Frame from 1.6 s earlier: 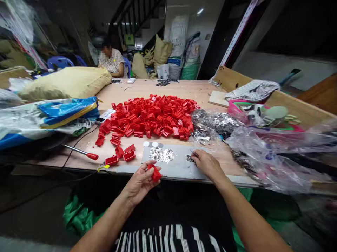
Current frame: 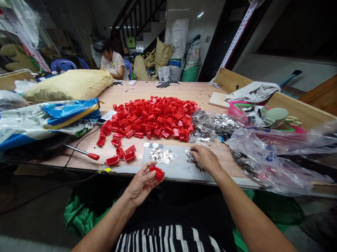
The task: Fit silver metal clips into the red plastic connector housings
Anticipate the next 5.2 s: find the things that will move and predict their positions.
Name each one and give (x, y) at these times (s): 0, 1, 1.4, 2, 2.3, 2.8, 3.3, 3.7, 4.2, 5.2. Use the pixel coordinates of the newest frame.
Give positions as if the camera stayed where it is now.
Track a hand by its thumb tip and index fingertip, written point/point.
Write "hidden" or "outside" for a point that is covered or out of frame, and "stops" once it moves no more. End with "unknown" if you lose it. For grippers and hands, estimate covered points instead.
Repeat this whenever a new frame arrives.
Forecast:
red plastic connector housing: (157, 172) (158, 170) (160, 176) (161, 179) (161, 180) (161, 177) (163, 183) (167, 179) (164, 177) (160, 174)
small yellow-handled screwdriver: (193, 151) (174, 169) (173, 169) (174, 174) (175, 174) (177, 168) (176, 172) (179, 174) (178, 172) (180, 168)
left hand: (156, 172)/(155, 163) (159, 171)/(157, 161) (157, 171)/(164, 168) (160, 172)/(166, 173) (161, 172)/(166, 174) (160, 170)/(167, 166) (164, 174)/(167, 170) (164, 172)/(169, 169) (170, 183)/(170, 171) (166, 179)/(165, 168)
right hand: (192, 151)/(191, 151) (169, 169)/(169, 170) (169, 169)/(165, 169) (170, 173)/(163, 174) (169, 173)/(163, 174) (170, 169)/(169, 168) (166, 175)/(172, 175) (171, 175)/(175, 176) (169, 173)/(174, 175) (171, 167)/(171, 170)

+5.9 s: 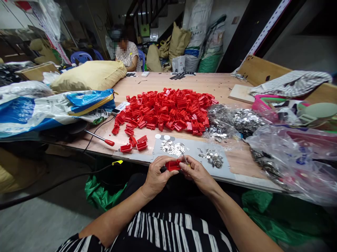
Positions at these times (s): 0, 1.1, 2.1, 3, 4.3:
red plastic connector housing: (173, 165) (169, 162) (170, 161) (165, 159) (165, 159)
small yellow-handled screwdriver: (187, 163) (191, 147) (182, 167) (179, 162) (172, 164)
left hand: (179, 171)/(178, 160) (172, 165)/(168, 157) (173, 162)/(172, 149) (169, 163)/(170, 154) (169, 164)/(171, 155)
right hand: (179, 162)/(178, 162) (190, 148)/(190, 148) (180, 167)/(175, 170) (178, 163)/(174, 160) (175, 164)/(171, 165)

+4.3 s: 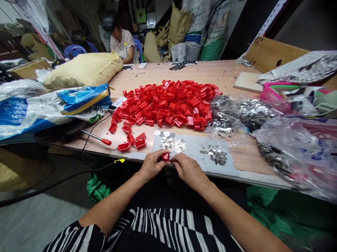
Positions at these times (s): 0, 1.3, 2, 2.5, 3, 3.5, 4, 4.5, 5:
red plastic connector housing: (165, 157) (169, 162) (157, 152) (145, 143) stops
red plastic connector housing: hidden hidden hidden hidden hidden (153, 147) (169, 166) (171, 163) (174, 163)
small yellow-handled screwdriver: (173, 162) hidden hidden hidden hidden (215, 147) (206, 150) (203, 158) (198, 163)
silver metal clip: hidden hidden hidden hidden hidden hidden hidden (196, 159) (186, 162)
left hand: (170, 162)/(172, 153) (164, 154)/(170, 155) (162, 154)/(161, 154) (146, 140)/(146, 135) (138, 127)/(139, 124) (152, 145)/(150, 138) (166, 162)/(163, 159) (174, 166)/(169, 158) (175, 167)/(175, 157)
right hand: (175, 162)/(171, 163) (177, 167)/(170, 154) (177, 157)/(171, 152) (177, 158)/(172, 156) (181, 158)/(175, 156) (212, 149)/(210, 148) (205, 151)/(204, 151) (201, 160)/(199, 160) (191, 162)/(190, 163)

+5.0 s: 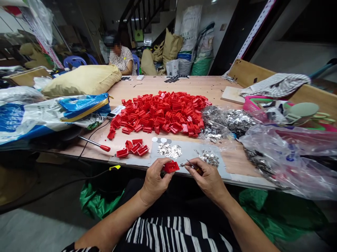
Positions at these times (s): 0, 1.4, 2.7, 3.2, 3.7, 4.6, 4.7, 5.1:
red plastic connector housing: (171, 167) (174, 174) (166, 167) (166, 165) (169, 165) (167, 161) stops
small yellow-handled screwdriver: (193, 166) (189, 170) (185, 151) (187, 150) (186, 165) (182, 165) (181, 166) (177, 168)
left hand: (172, 171)/(172, 161) (177, 178)/(179, 173) (166, 169)/(161, 161) (165, 164)/(163, 157) (172, 168)/(170, 155) (171, 167)/(170, 154) (169, 166)/(170, 153) (170, 167)/(173, 156)
right hand: (187, 166)/(186, 166) (178, 171)/(183, 170) (184, 153)/(183, 153) (186, 154)/(184, 153) (176, 165)/(178, 164) (182, 167)/(177, 165) (180, 167)/(176, 164) (177, 167)/(173, 167)

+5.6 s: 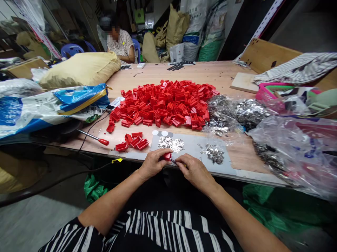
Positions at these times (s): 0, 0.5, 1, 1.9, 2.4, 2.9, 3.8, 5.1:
red plastic connector housing: (166, 156) (167, 157) (167, 159) (172, 163) (150, 151) (143, 147) stops
red plastic connector housing: hidden hidden hidden hidden hidden hidden (159, 154) (177, 171)
small yellow-handled screwdriver: (176, 162) (179, 158) hidden hidden hidden hidden (168, 160) (191, 159)
left hand: (171, 162)/(175, 151) (170, 162)/(172, 151) (165, 153)/(164, 155) (168, 156)/(171, 156) (152, 154)/(153, 154) (147, 149)/(147, 144) (164, 160)/(163, 148) (181, 160)/(180, 163)
right hand: (179, 163)/(174, 163) (181, 159)/(175, 157) (179, 163)/(172, 153) (178, 159)/(173, 159) (182, 154)/(176, 153) (162, 136)/(159, 129) (165, 165)/(158, 162) (186, 160)/(184, 161)

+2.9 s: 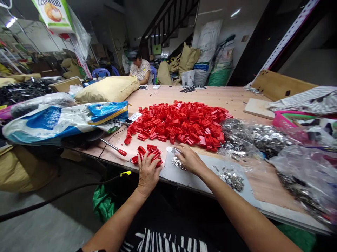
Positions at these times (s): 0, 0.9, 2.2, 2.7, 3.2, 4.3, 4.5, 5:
red plastic connector housing: hidden (174, 172) (194, 192) (192, 195) (193, 186) (194, 188) (194, 191) (195, 195)
small yellow-handled screwdriver: hidden (185, 180) (208, 182) (206, 187) (215, 185) (213, 188) (210, 188) (209, 194)
silver metal clip: hidden hidden (198, 179) (198, 187) (204, 181) (201, 185) (201, 183) hidden
left hand: (160, 165)/(161, 160) (179, 179)/(178, 166) (198, 181)/(196, 184) (198, 184)/(195, 188) (199, 189)/(195, 179) (192, 183)/(198, 176) (192, 184)/(200, 181) (194, 186)/(202, 190)
right hand: (176, 153)/(172, 147) (182, 184)/(174, 180) (203, 182)/(201, 182) (204, 187)/(200, 187) (208, 184)/(209, 185) (208, 188)/(206, 188) (207, 188)/(203, 187) (206, 193)/(200, 193)

